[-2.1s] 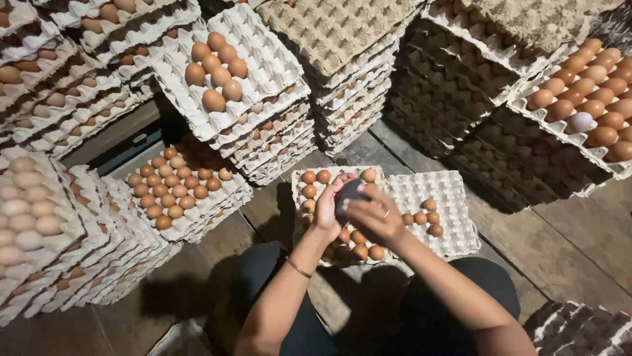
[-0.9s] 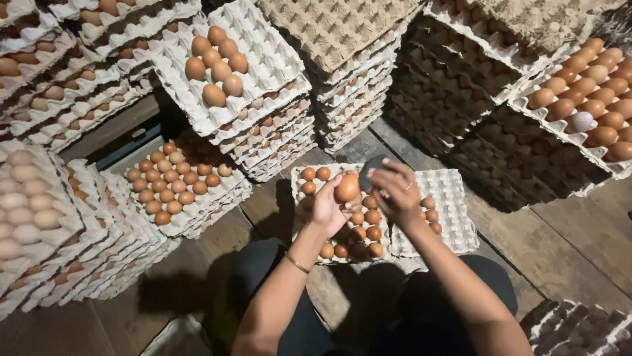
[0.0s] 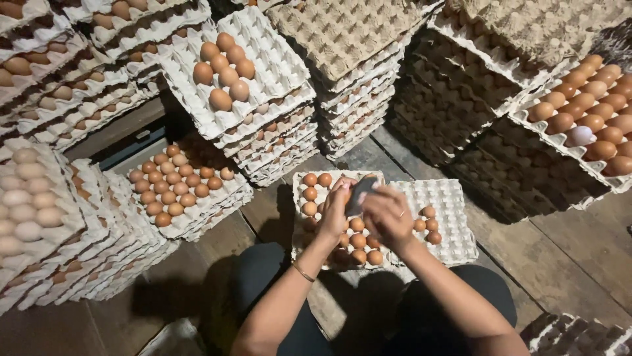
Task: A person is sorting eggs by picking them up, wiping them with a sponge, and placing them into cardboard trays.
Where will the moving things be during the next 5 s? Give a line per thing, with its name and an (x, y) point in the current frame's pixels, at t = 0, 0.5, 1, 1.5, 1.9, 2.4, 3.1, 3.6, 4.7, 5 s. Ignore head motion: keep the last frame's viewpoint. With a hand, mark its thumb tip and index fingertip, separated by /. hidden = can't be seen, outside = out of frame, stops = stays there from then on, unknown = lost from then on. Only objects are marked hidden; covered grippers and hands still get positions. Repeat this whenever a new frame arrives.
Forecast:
dark gray sponge: (359, 194) (353, 196) (355, 197) (362, 190) (362, 192) (359, 187) (407, 171) (360, 214) (384, 195) (377, 192)
brown egg: hidden hidden hidden (347, 197) (352, 207) (349, 199) (330, 181) (352, 189) (353, 196) (356, 194)
left hand: (349, 179)/(361, 181) (345, 183)/(356, 185) (346, 184)/(354, 187) (340, 182)/(338, 182) (350, 186)/(343, 176) (343, 184)/(347, 183) (319, 167)/(337, 169) (344, 174)/(361, 180) (343, 185)/(355, 179) (358, 188)/(358, 183)
right hand: (366, 209)/(363, 205) (360, 210)/(357, 207) (362, 209)/(359, 208) (370, 188)/(367, 182) (369, 189)/(366, 187) (366, 188)/(365, 182) (409, 176)/(412, 170) (352, 233)/(352, 226) (402, 172)/(390, 175) (363, 191)/(374, 174)

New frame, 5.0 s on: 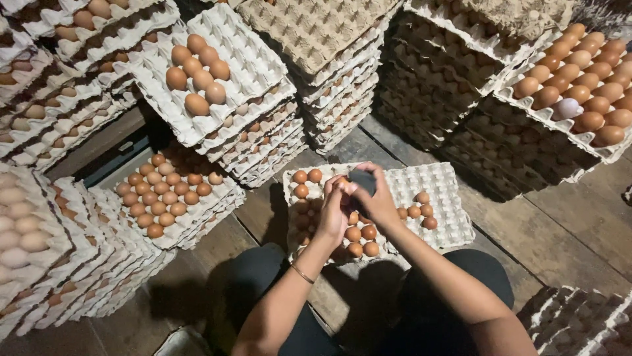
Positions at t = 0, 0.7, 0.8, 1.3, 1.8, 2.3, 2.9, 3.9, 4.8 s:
dark gray sponge: (361, 184) (355, 184) (359, 180) (369, 177) (368, 174) (364, 184) (359, 183) (363, 177) (345, 196)
left hand: (342, 181)/(343, 176) (339, 178)/(340, 170) (336, 170)/(341, 167) (339, 170)/(351, 168) (339, 170)/(346, 172) (340, 172)/(351, 176) (333, 168)/(337, 175) (338, 172)/(335, 169) (312, 168)/(325, 171)
right hand: (346, 185)/(357, 166) (352, 182)/(348, 167) (354, 177)/(357, 151) (364, 168)/(361, 176) (355, 154)/(354, 168) (339, 152)/(343, 152) (345, 175)/(343, 171) (358, 160)/(354, 167) (328, 202)/(326, 187)

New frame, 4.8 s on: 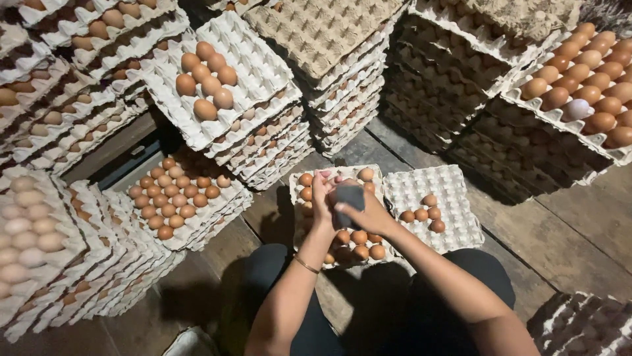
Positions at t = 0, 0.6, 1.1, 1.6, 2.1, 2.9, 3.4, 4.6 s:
dark gray sponge: (349, 200) (367, 183) (366, 186) (366, 184) (358, 187) (358, 192) (360, 189) (379, 170)
left hand: (317, 173)/(329, 175) (346, 176)/(353, 178) (341, 176)/(343, 173) (334, 172)/(344, 173) (336, 175)/(353, 169) (329, 172)/(348, 176) (330, 170)/(343, 176) (322, 168)/(344, 168)
right hand: (332, 206)/(330, 191) (360, 171)/(360, 171) (354, 169)/(354, 176) (358, 175)/(356, 181) (338, 176)/(338, 178) (346, 175)/(341, 173) (348, 177)/(343, 175) (383, 152)/(355, 169)

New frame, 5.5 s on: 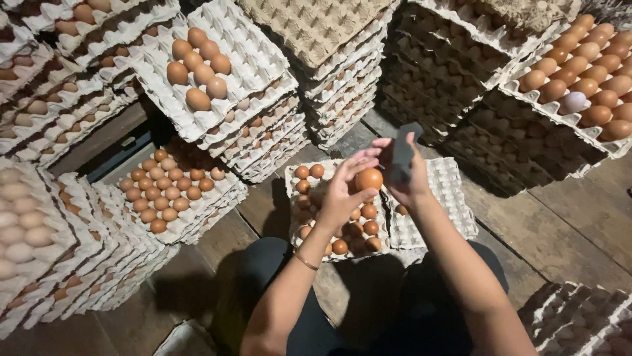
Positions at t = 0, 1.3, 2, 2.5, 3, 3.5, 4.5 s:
dark gray sponge: (403, 154) (393, 160) (397, 159) (392, 165) (394, 164) (392, 165) (380, 168)
left hand: (381, 195)/(364, 156) (363, 183)/(372, 165) (376, 184)/(369, 165) (372, 191)/(363, 164) (371, 187)/(367, 162) (370, 187)/(365, 161) (360, 188)/(361, 162)
right hand: (413, 130)/(373, 140) (384, 143)/(376, 150) (387, 143)/(380, 150) (382, 147)/(381, 142) (388, 148)/(379, 149) (386, 148)/(377, 147) (365, 160)/(368, 159)

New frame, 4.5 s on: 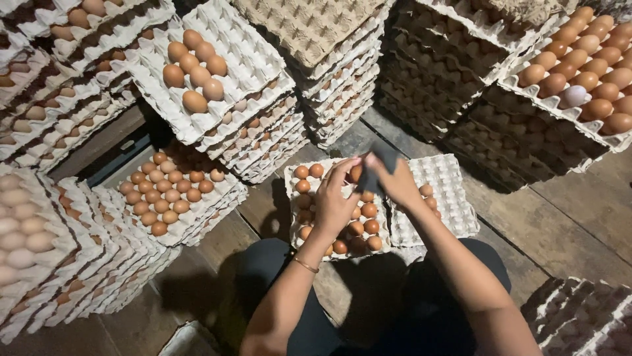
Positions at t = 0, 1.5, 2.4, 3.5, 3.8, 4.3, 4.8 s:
dark gray sponge: (378, 166) (378, 170) (376, 168) (362, 181) (349, 187) (390, 198) (439, 211)
brown egg: (355, 172) (359, 175) (351, 182) (339, 189) (322, 173) (379, 177) (430, 200)
left hand: (358, 186)/(358, 160) (362, 189)/(361, 165) (365, 188)/(357, 169) (329, 174)/(346, 174) (306, 162)/(322, 159) (371, 169)/(364, 158) (341, 156)/(338, 150)
right hand: (362, 158)/(366, 157) (372, 148)/(358, 167) (363, 150)/(357, 161) (354, 164)/(349, 170) (336, 181)/(350, 162) (374, 166)/(365, 172) (418, 207)/(426, 203)

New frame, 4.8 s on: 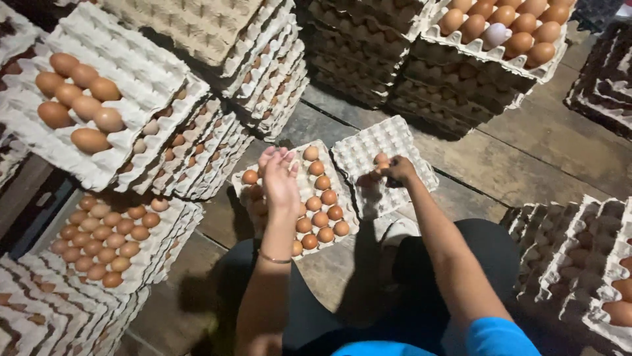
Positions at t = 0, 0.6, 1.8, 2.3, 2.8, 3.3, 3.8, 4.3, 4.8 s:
dark gray sponge: (395, 176) (381, 206) hidden (270, 180) (311, 191) (297, 193) (301, 193) (305, 193) (309, 202)
brown egg: (381, 171) (384, 190) (369, 196) stops
brown egg: hidden hidden (256, 176) (238, 196) (263, 197) (280, 193) (269, 204) (281, 194) (285, 198)
left hand: (276, 155)/(272, 148) (268, 162)/(266, 157) (190, 203)/(189, 199) (252, 193)/(242, 175) (252, 178)/(280, 183) (281, 175)/(298, 172) (263, 187)/(285, 180) (268, 187)/(274, 176) (277, 199)/(280, 192)
right hand: (375, 177)/(382, 171) (387, 192)/(385, 190) (265, 185)/(258, 173) (263, 201)/(250, 177) (306, 202)/(305, 181) (309, 230)/(285, 212) (309, 167)/(291, 174) (295, 208)/(278, 174) (295, 218)/(281, 186)

